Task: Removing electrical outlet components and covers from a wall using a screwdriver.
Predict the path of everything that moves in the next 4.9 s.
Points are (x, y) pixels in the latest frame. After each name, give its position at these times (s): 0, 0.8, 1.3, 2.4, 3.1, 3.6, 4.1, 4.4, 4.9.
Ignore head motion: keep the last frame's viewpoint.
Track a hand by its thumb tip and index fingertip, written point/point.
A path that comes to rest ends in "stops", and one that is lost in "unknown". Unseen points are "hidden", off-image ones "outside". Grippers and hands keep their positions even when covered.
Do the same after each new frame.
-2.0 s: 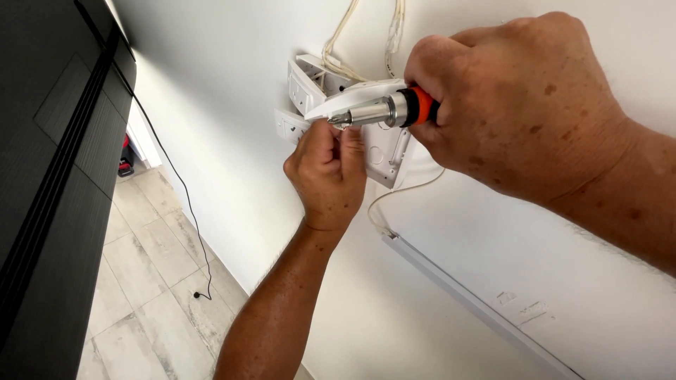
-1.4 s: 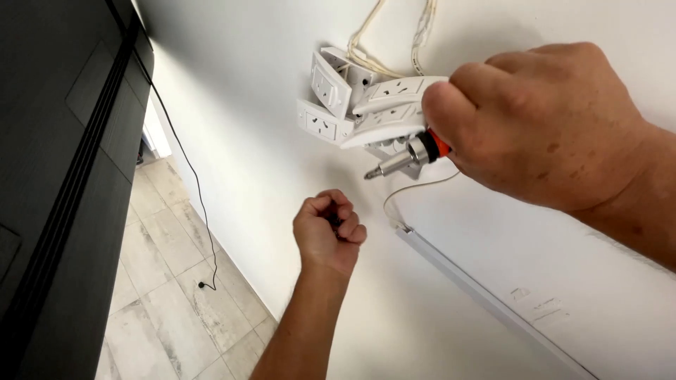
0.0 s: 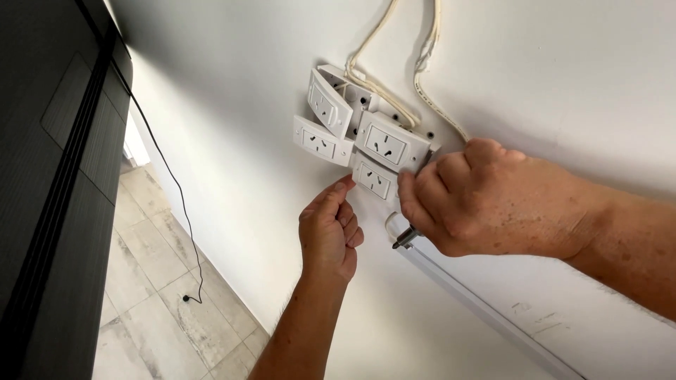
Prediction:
black and orange screwdriver: (410, 234) (326, 265) (275, 359) outside (244, 366) outside outside outside outside
bunch of small screws: hidden (287, 291) outside outside outside outside outside outside outside
left hand: (342, 187)/(354, 178) (270, 261)/(301, 262) outside outside (209, 376)/(227, 374) outside outside outside outside
right hand: (457, 171)/(419, 174) (310, 244)/(343, 225) (265, 360)/(271, 362) outside (229, 370)/(235, 371) outside outside outside outside

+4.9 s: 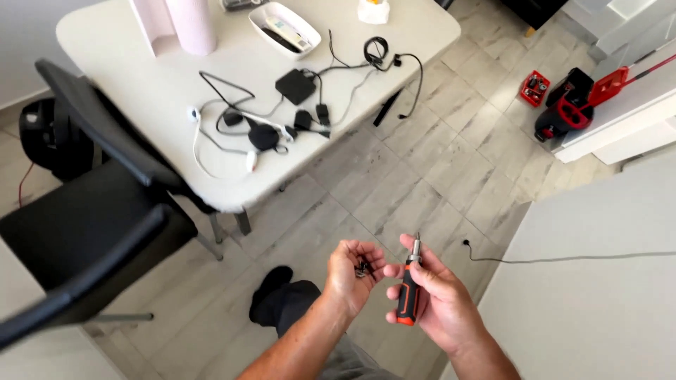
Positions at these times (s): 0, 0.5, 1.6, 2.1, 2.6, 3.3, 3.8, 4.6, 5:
black and orange screwdriver: (411, 280) (287, 152) (265, 120) (272, 125) (273, 101) (273, 59) (256, 202) (253, 159) (257, 136)
paper towel roll: (188, 23) (188, 23) (188, 23) (188, 23) (190, 15) (224, 138) (212, 209) (223, 190) (220, 187)
tangle of cables and adapters: (272, 118) (272, 118) (286, 99) stops
left hand: (355, 244)/(370, 246) (233, 160)/(234, 163) (245, 98)/(240, 100) (190, 8)/(179, 13) outside (173, 94)/(190, 85) (184, 170)/(202, 162) (188, 163)/(193, 159) (201, 160)/(193, 158)
right hand: (410, 263)/(400, 236) (270, 154)/(275, 153) (262, 125)/(259, 112) (265, 127)/(265, 106) (290, 171)/(291, 159) (256, 63)/(256, 67) (247, 182)/(234, 212) (246, 160)/(236, 175) (239, 142)/(253, 151)

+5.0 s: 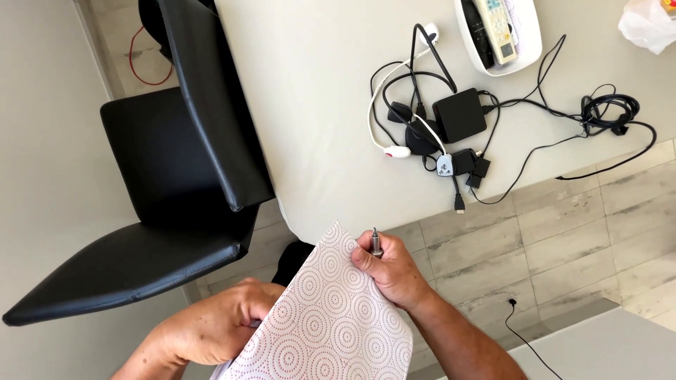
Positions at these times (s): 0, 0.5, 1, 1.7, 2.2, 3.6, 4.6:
black and orange screwdriver: (376, 249) (402, 205) (323, 215) (351, 185) (366, 188) (372, 191) (374, 192)
paper towel roll: (301, 343) (272, 345) (261, 325) (288, 105) (331, 34) (330, 40) (330, 40)
paper towel sheet: (338, 306) (359, 238) (337, 184) stops
left hand: (293, 347)/(283, 351) (281, 356)/(267, 361) (245, 339)/(243, 332) (239, 106)/(246, 114) (317, 20)/(291, 22) (336, 162)/(333, 159) (307, 176)/(310, 158)
right hand: (350, 253)/(361, 262) (382, 207)/(382, 212) (341, 195)/(337, 211) (355, 197)/(353, 184) (361, 195)/(365, 182) (358, 190)/(362, 185) (361, 187)/(365, 182)

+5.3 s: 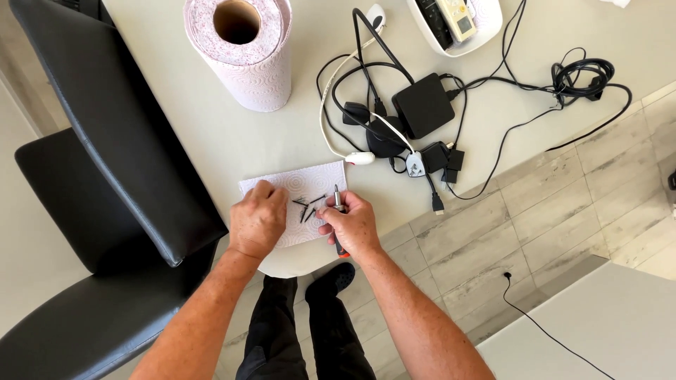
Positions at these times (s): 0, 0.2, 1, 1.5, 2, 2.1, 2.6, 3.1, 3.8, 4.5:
black and orange screwdriver: (339, 214) (340, 215) (324, 213) (323, 215) (308, 215) (298, 215) (340, 248) outside outside outside
bunch of small screws: (307, 208) (307, 208) (308, 208) (308, 212) (293, 206) (283, 207) (304, 218) (304, 218) hidden hidden
left hand: (279, 197)/(282, 201) (286, 204)/(284, 202) (302, 222)/(299, 222) (275, 214)/(274, 213) (257, 210)/(264, 203) (255, 210)/(262, 202) (283, 244)/(273, 218) outside outside outside
right hand: (322, 211)/(327, 205) (320, 214)/(323, 210) (314, 216)/(319, 211) (318, 218)/(321, 215) (299, 219)/(297, 216) (288, 218)/(287, 214) (330, 248)/(331, 222) (444, 379)/(452, 353) outside outside

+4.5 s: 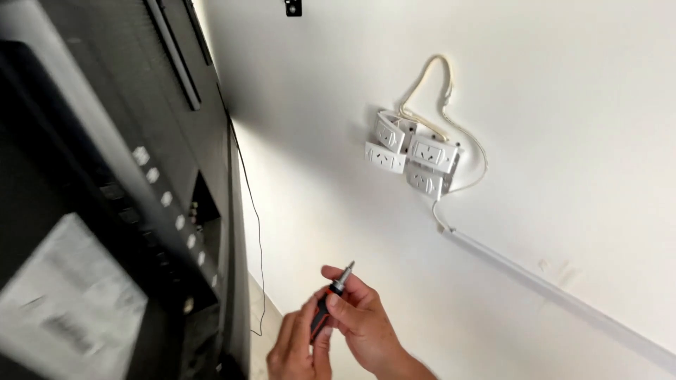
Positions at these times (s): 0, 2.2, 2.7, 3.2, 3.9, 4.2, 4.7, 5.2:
black and orange screwdriver: (328, 301) (392, 187) hidden hidden hidden hidden hidden hidden
white outlet cover plate: (389, 133) (399, 82) (389, 102) (395, 99) (416, 90) (419, 85) (418, 83) (424, 78)
white outlet cover plate: (384, 158) (391, 116) (393, 122) (391, 118) (399, 115) (397, 112) stops
left hand: (326, 321)/(320, 292) (394, 130)/(389, 110) (395, 132)/(384, 120) (399, 126)/(385, 125) (402, 124)/(397, 114) (397, 122)/(396, 114) stops
right hand: (328, 298)/(323, 272) (400, 187)/(375, 189) (363, 156)/(361, 137) (373, 144)/(367, 133) (381, 141)/(371, 133) (380, 140)/(370, 131) (381, 143)/(367, 133) (386, 139)/(363, 128)

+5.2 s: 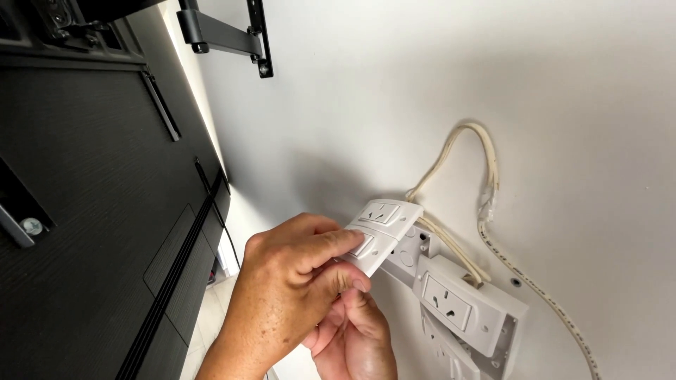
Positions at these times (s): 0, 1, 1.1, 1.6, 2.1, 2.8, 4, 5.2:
left hand: (367, 263)/(363, 249) (352, 256)/(363, 242) (355, 257)/(363, 243) (354, 257)/(365, 243) (345, 263)/(365, 245) (345, 265)/(363, 242) (352, 264)/(363, 251) (357, 273)/(362, 245)
right hand: (353, 287)/(323, 254) (345, 290)/(337, 265) (343, 290)/(338, 256) (349, 290)/(334, 265) (335, 296)/(328, 266) (343, 299)/(325, 272) (333, 316)/(324, 290) (344, 308)/(324, 293)

